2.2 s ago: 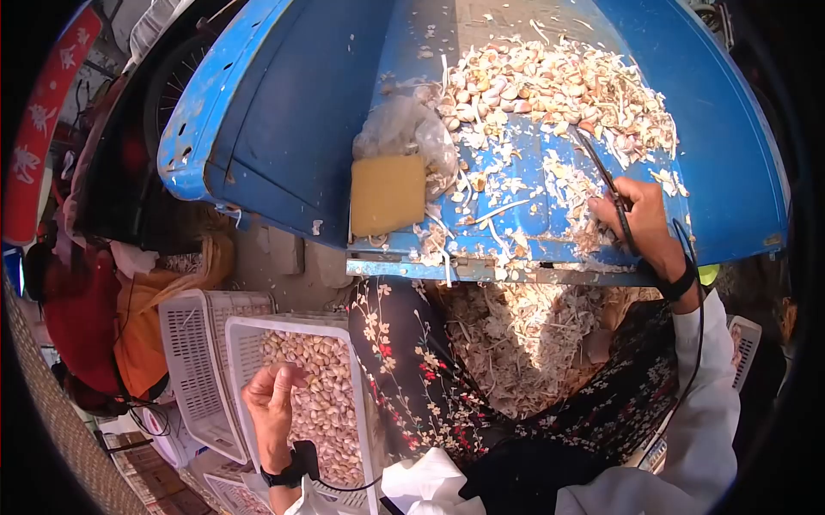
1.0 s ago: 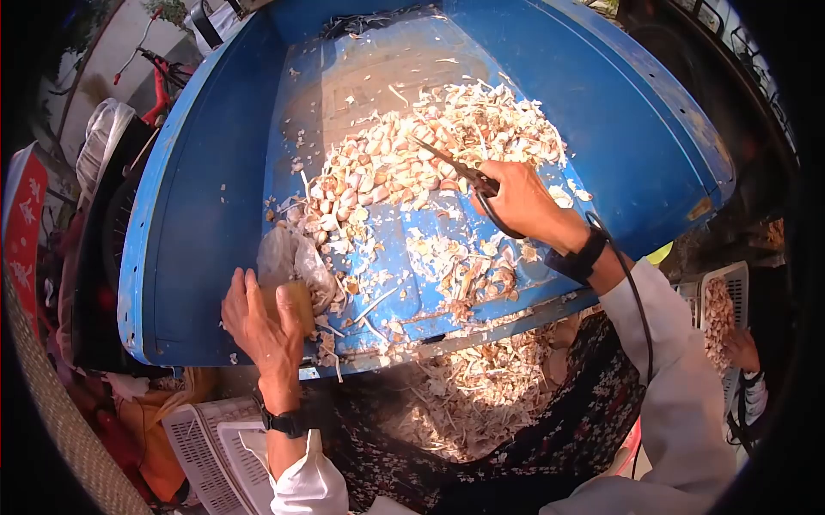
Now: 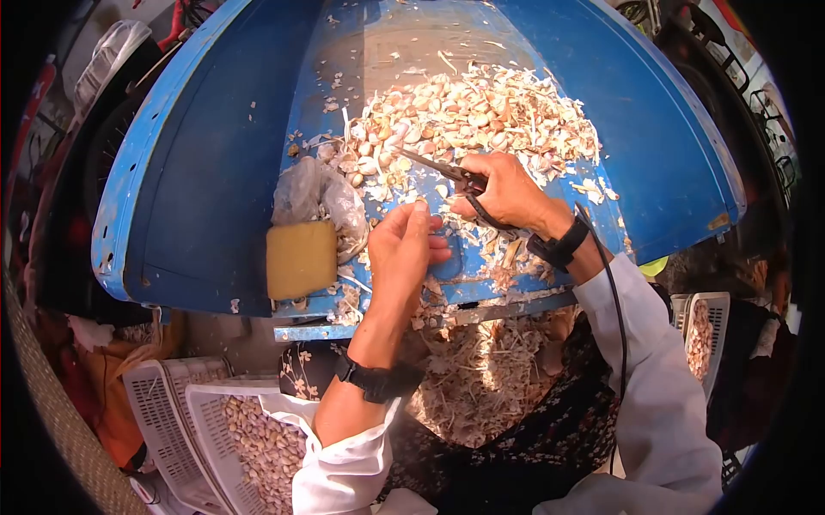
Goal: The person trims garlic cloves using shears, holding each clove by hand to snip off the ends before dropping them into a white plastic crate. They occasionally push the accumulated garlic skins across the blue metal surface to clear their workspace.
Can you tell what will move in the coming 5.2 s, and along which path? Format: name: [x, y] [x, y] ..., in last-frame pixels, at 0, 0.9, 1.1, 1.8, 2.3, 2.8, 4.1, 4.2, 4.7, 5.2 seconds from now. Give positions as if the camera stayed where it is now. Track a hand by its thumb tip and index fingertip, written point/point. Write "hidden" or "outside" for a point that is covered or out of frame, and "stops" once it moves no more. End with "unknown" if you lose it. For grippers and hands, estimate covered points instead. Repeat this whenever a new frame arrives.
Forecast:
black-handled metal shears: [454, 174] [501, 230] [485, 175] [429, 166] [369, 122] [433, 152] [453, 128] [437, 135] [415, 129] [448, 182]
yellowish garlic clove: hidden [442, 220] [460, 219] hidden hidden hidden hidden hidden hidden hidden
white garlic clove: hidden hidden hidden hidden hidden [437, 208] [414, 239] [417, 237] [419, 251] hidden
left hand: [425, 204]/[433, 210] [447, 221]/[440, 205] [461, 222]/[455, 200] [389, 218]/[408, 228] [385, 208]/[408, 210] [413, 201]/[433, 197] [388, 208]/[401, 213] [395, 204]/[406, 209] [411, 203]/[419, 197] [420, 200]/[416, 188]
right hand: [459, 206]/[470, 187] [492, 257]/[522, 245] [475, 221]/[487, 208] [447, 180]/[451, 174] [384, 140]/[394, 134] [442, 196]/[433, 193] [458, 152]/[471, 146] [448, 150]/[460, 145] [429, 139]/[439, 134] [443, 216]/[471, 194]

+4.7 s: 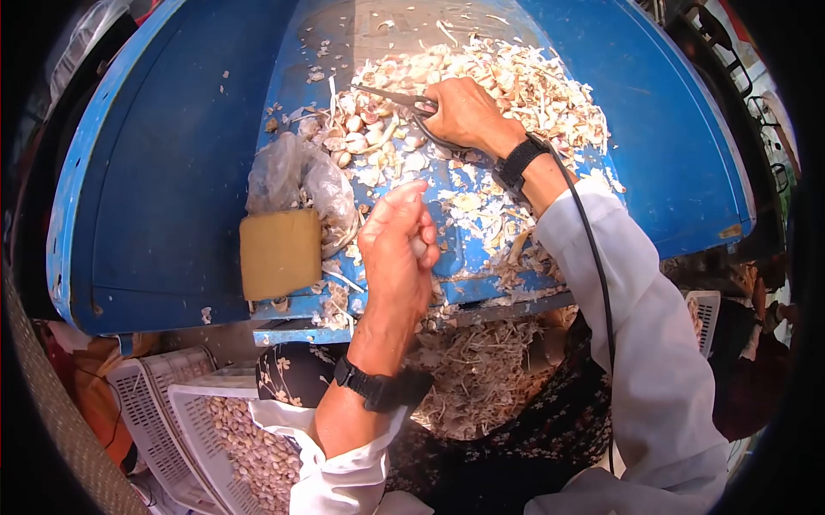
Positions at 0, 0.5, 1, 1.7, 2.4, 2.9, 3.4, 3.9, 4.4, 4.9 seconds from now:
black-handled metal shears: [412, 103] [455, 167] [482, 179] [422, 131] [483, 187] [459, 137] [409, 144] [372, 128] [405, 107] [427, 138]
pale garlic clove: hidden [414, 182] [414, 183] [417, 192] [410, 186] [392, 186] [386, 207] [381, 224] [403, 233] [417, 236]
left hand: [411, 191]/[420, 183] [423, 188]/[418, 173] [420, 192]/[416, 174] [399, 188]/[415, 182] [412, 195]/[412, 178] [384, 187]/[389, 173] [386, 177]/[408, 186] [367, 203]/[364, 193] [373, 197]/[390, 201] [397, 199]/[397, 200]
right hand: [428, 115]/[439, 110] [449, 207]/[481, 182] [483, 208]/[521, 190] [421, 194]/[426, 175] [489, 226]/[517, 185] [455, 173]/[485, 166] [428, 159]/[427, 143] [394, 145]/[396, 133] [421, 132]/[429, 126] [447, 167]/[458, 152]

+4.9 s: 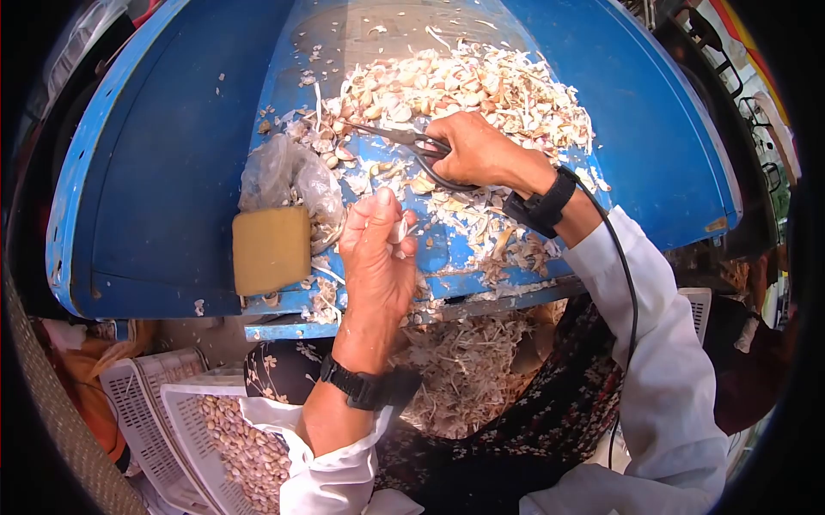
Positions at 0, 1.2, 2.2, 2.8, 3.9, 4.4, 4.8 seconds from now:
black-handled metal shears: [412, 139] [433, 175] [450, 216] [452, 192] [434, 192] [441, 279] [448, 419]
pale garlic clove: [401, 230] [407, 245] [369, 243] [392, 253] [416, 272] hidden hidden
pinkish garlic clove: hidden [390, 193] [340, 196] [397, 211] [396, 222] hidden hidden
left hand: [381, 195]/[383, 197] [391, 194]/[395, 183] [345, 195]/[344, 177] [380, 200]/[394, 195] [393, 223]/[408, 207] [303, 302]/[324, 266] [262, 341]/[271, 307]
right hand: [431, 167]/[443, 152] [432, 207]/[468, 184] [445, 243]/[483, 229] [453, 227]/[495, 191] [411, 236]/[429, 222] [267, 370]/[277, 335] [279, 355]/[287, 334]

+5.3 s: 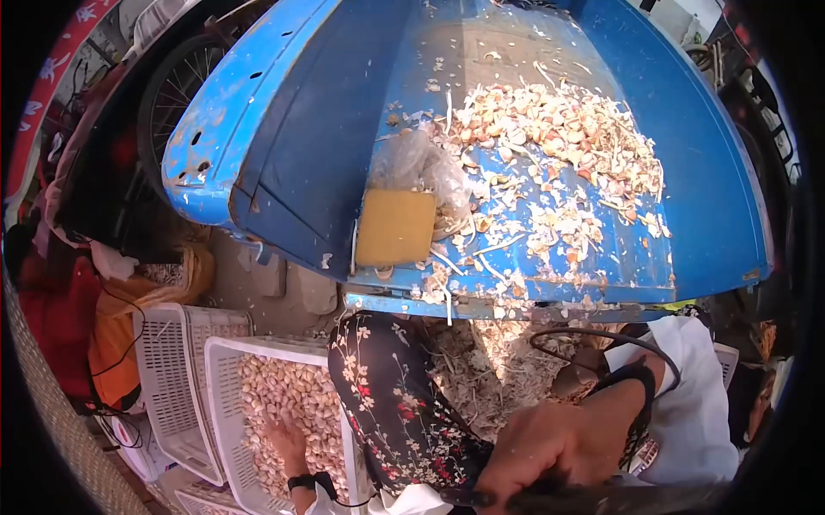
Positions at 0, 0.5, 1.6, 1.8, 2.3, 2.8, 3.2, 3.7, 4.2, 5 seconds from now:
black-handled metal shears: [580, 497] [500, 130] [548, 220] [550, 208] [539, 224] [478, 150] [481, 184] [548, 226] [544, 226] hidden
pale garlic clove: hidden hidden [495, 212] [495, 195] [478, 217] [439, 236] hidden hidden hidden hidden
left hand: [291, 372]/[281, 362] [301, 355]/[290, 339] [499, 213]/[501, 200] [491, 206]/[497, 194] [476, 220]/[484, 202] [426, 213]/[439, 206] [489, 210]/[496, 208] [497, 228]/[494, 207] [497, 226]/[492, 207] [548, 240]/[551, 238]
right hand: [518, 512]/[498, 490] [506, 145]/[516, 142] [551, 248]/[581, 225] [547, 234]/[573, 219] [538, 248]/[572, 230] [500, 162]/[499, 162] [498, 207]/[506, 187] [547, 265]/[578, 230] [546, 253]/[577, 233] unknown

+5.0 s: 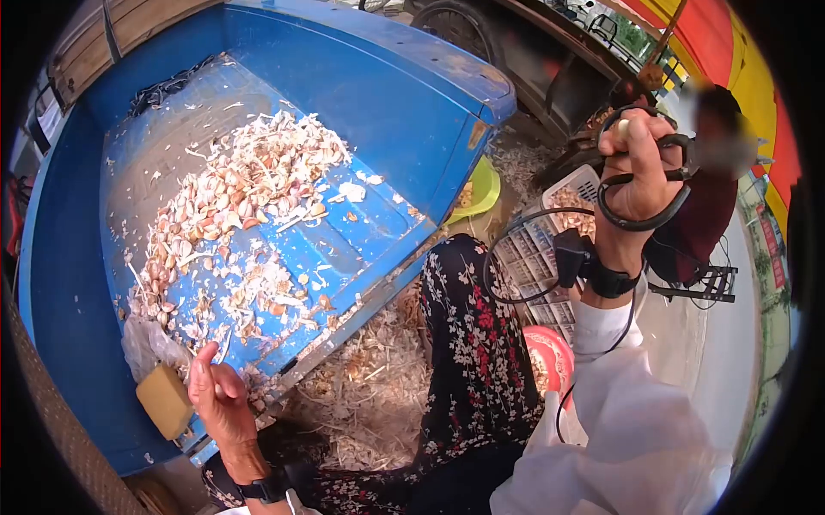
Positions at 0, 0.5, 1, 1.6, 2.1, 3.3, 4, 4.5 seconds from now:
black-handled metal shears: [644, 174] [564, 175] [519, 218] [144, 334] [211, 479] [159, 291] [194, 350] [160, 348]
yellow sponge: [165, 400] [165, 400] [165, 400] [181, 411] [171, 421] [168, 349] [174, 359] [167, 364]
clear plastic bag: [152, 346] [152, 346] [169, 350] [150, 368] [163, 393] [177, 367] [185, 384] [169, 394]
left hand: [195, 361]/[212, 345] [124, 377]/[126, 370] [156, 361]/[142, 343] [143, 403]/[139, 400] [141, 448]/[173, 444] [181, 368]/[180, 371] [147, 390]/[171, 390] [151, 423]/[157, 416]
right hand: [637, 123]/[638, 124] [540, 174]/[533, 177] [458, 226]/[469, 238] [152, 352]/[158, 333] [216, 452]/[199, 456] [174, 349]/[150, 325] [192, 358]/[171, 347] [167, 358]/[171, 346]

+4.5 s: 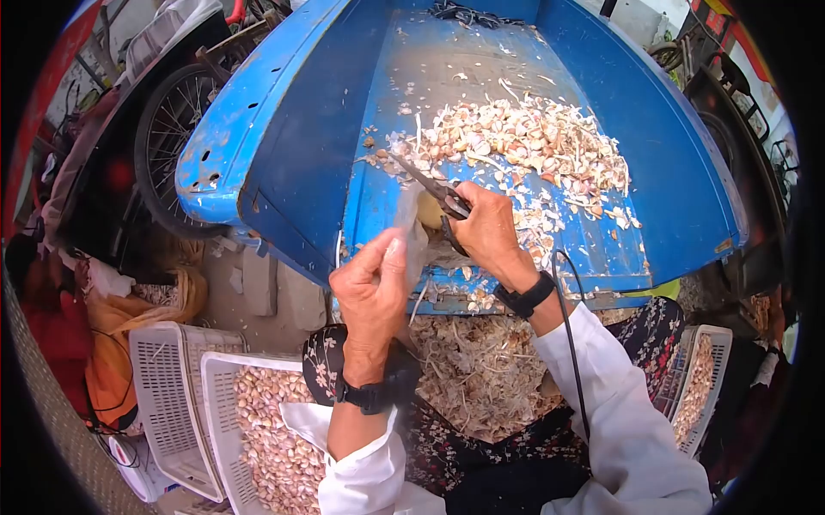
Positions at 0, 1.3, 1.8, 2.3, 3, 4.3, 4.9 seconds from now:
black-handled metal shears: [443, 196] [465, 135] [419, 157] [509, 183] [560, 233] [548, 217] [484, 162]
yellow sponge: [431, 212] hidden [379, 244] stops
clear plastic bag: [415, 234] [368, 212] [378, 227] stops
yellowish garlic clove: hidden hidden hidden [477, 213] [506, 217] [498, 252] hidden
tan garlic clove: hidden hidden hidden hidden hidden [525, 230] [500, 260]
left hand: [398, 240]/[401, 240] [381, 216]/[377, 216] [362, 186]/[365, 180] [478, 208]/[481, 208] [513, 219]/[510, 210] [526, 233]/[523, 222] [496, 220]/[507, 223]
right hand: [444, 208]/[456, 203] [473, 149]/[481, 148] [438, 172]/[440, 166] [498, 216]/[499, 198] [566, 258]/[587, 243] [541, 227]/[551, 226] [489, 177]/[497, 173]

